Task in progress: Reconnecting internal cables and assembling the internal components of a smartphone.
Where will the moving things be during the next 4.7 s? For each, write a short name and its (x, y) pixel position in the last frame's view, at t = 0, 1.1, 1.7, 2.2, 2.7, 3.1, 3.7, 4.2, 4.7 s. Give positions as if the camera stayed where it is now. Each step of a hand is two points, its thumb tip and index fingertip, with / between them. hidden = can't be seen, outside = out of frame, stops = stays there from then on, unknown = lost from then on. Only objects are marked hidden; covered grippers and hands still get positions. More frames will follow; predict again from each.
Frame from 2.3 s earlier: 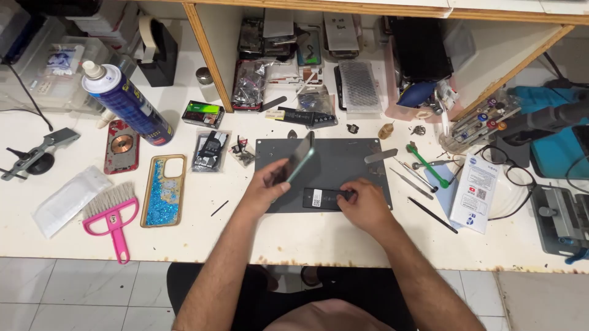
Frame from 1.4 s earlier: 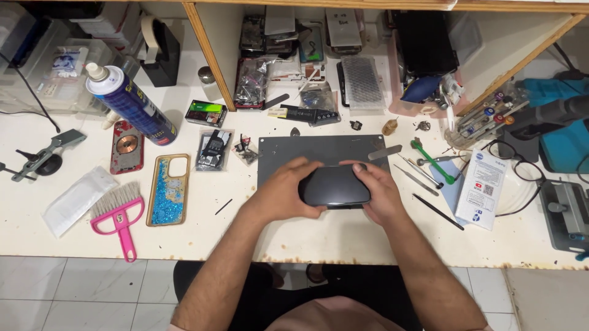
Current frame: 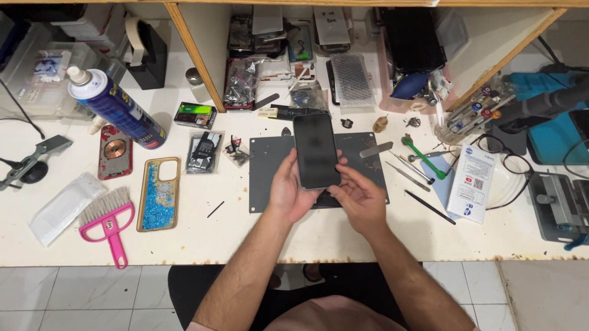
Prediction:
mint green smartphone: (316, 151) (324, 160) (298, 152) (285, 158) (279, 158) (278, 158) (278, 159) (287, 158) (290, 161)
left hand: (296, 146)/(325, 142) (300, 150)/(331, 150) (279, 153)/(305, 147) (271, 151)/(288, 152) (265, 150)/(286, 156) (266, 149)/(285, 154) (267, 150)/(285, 156) (270, 153)/(292, 155) (274, 157)/(292, 157)
right hand: (329, 191)/(339, 166) (342, 184)/(346, 169) (330, 193)/(329, 180) (389, 153)/(381, 143) (388, 154)/(384, 149) (384, 158)/(384, 150) (383, 154)/(379, 149) (378, 148)/(375, 143) (370, 146)/(368, 145)

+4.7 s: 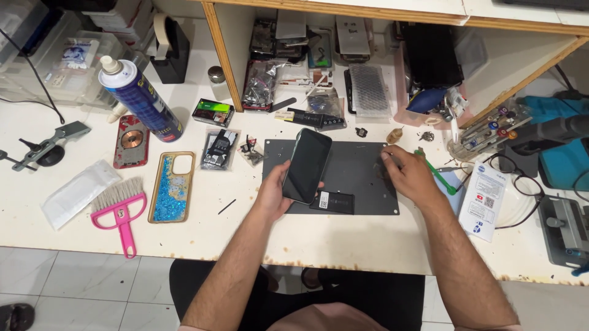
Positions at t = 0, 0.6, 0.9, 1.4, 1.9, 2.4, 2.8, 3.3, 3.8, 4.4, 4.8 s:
mint green smartphone: (306, 165) (308, 169) (310, 170) (310, 169) (310, 169) (302, 166) (337, 173) (313, 146) (312, 156) stops
flat metal pry tool: (388, 156) (394, 157) (395, 159) (397, 164) (393, 169) (400, 167) (396, 159) (391, 148) (384, 134) (364, 119) (347, 133)
left hand: (292, 161)/(308, 163) (296, 163)/(307, 162) (297, 164)/(307, 161) (296, 164)/(307, 162) (297, 160)/(311, 164) (291, 163)/(298, 156) (325, 181)/(330, 149) (285, 116)/(324, 121) (294, 130)/(332, 136) (297, 133)/(334, 142) (304, 140)/(332, 143)
right hand: (386, 157)/(383, 156) (387, 159)/(383, 152) (391, 156)/(387, 149) (391, 155)/(388, 166) (393, 167)/(393, 165) (393, 169)/(397, 162) (364, 157)/(360, 156) (340, 164)/(349, 156) (367, 135)/(367, 137) (366, 105)/(348, 108) (329, 131)/(327, 122)

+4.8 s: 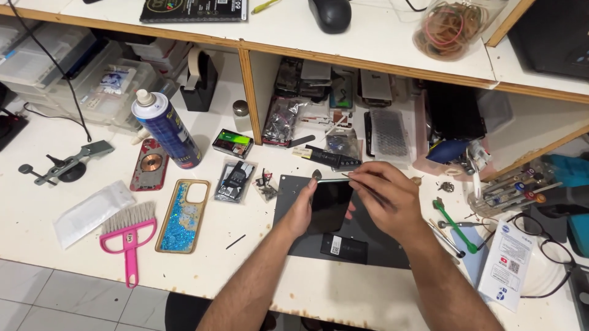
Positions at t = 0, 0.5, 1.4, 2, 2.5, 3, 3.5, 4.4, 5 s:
flat metal pry tool: (370, 191) (360, 215) (356, 200) (353, 204) (345, 204) (350, 200) (343, 208) (349, 197) (359, 188)
left hand: (322, 184)/(350, 189) (316, 179)/(347, 192) (316, 185)/(334, 200) (316, 183)/(335, 197) (315, 185)/(331, 200) (324, 180)/(345, 199) (316, 184)/(333, 200) (325, 178)/(338, 208) (335, 185)/(331, 213)
right hand: (349, 181)/(348, 173) (337, 191)/(339, 191) (340, 187)/(337, 186) (335, 187)/(334, 187) (339, 186)/(331, 185) (340, 184)/(334, 185) (341, 189)/(331, 188) (337, 186)/(334, 185) (344, 185)/(342, 186)

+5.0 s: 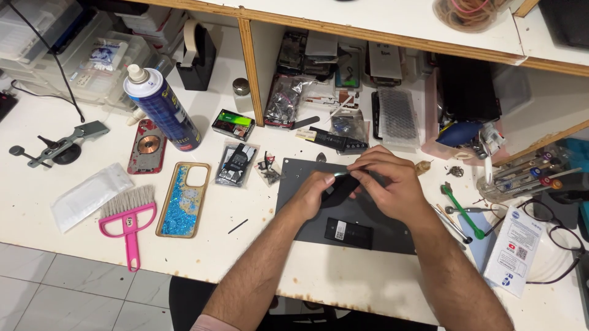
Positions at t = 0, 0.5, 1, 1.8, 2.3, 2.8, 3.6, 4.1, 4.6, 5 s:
mint green smartphone: (340, 188) (343, 188) (344, 173) (341, 189) (344, 188) (345, 187) (343, 190) stops
flat metal pry tool: (368, 173) (371, 173) (371, 154) (365, 165) (364, 162) (362, 162) (353, 164) (353, 160) (354, 163) (349, 161)
left hand: (345, 170)/(339, 200) (343, 174)/(343, 195) (343, 176)/(346, 150) (350, 183)/(359, 171) (353, 177)/(362, 171) (352, 178)/(359, 172) stops
right hand: (353, 170)/(350, 171) (350, 174)/(350, 175) (352, 167)/(350, 155) (351, 183)/(347, 172) (356, 192)/(348, 151) (353, 195)/(348, 151) (349, 199)/(359, 165) (344, 200)/(359, 167) (339, 205)/(353, 174) (338, 200)/(352, 156)

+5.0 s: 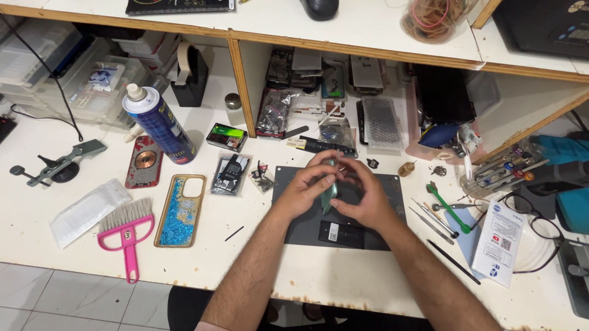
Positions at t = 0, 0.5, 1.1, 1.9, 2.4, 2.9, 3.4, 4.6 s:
mint green smartphone: (329, 190) (327, 188) (352, 173) (315, 201) (316, 201) (317, 194) (315, 191) (299, 184)
flat metal pry tool: (335, 163) (327, 164) (302, 160) (297, 162) stops
left hand: (338, 178)/(343, 175) (323, 168)/(330, 171) (292, 163)/(292, 154) (325, 162)/(334, 169) (320, 161)/(321, 160) (319, 163)/(316, 157) (317, 163)/(311, 153) (299, 158)/(297, 143)
right hand: (329, 202)/(339, 160) (324, 209)/(326, 168) (337, 192)/(357, 149) (315, 226)/(313, 180) (324, 223)/(310, 188) (322, 215)/(310, 191) (320, 208)/(310, 196) (337, 246)/(336, 221)

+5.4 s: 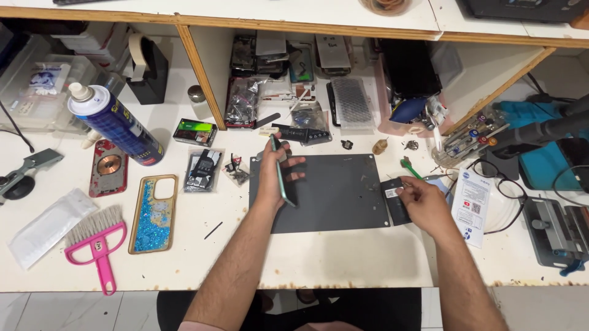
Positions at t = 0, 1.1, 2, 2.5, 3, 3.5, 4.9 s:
mint green smartphone: (283, 175) (284, 171) (295, 185) (296, 184) (299, 181) (298, 181) (306, 184)
black phone battery with white label: (396, 200) (316, 157) (318, 157) (318, 157) (318, 157) (318, 157) hidden
left hand: (283, 147)/(281, 134) (280, 145)/(283, 135) (295, 153)/(301, 149) (294, 155)/(298, 151) (302, 157)/(301, 149) stops
right hand: (399, 193)/(400, 181) (312, 155)/(305, 146) (309, 215)/(288, 187) (308, 212)/(289, 191) (308, 209)/(292, 198) (306, 208)/(297, 202) (307, 179)/(310, 151)

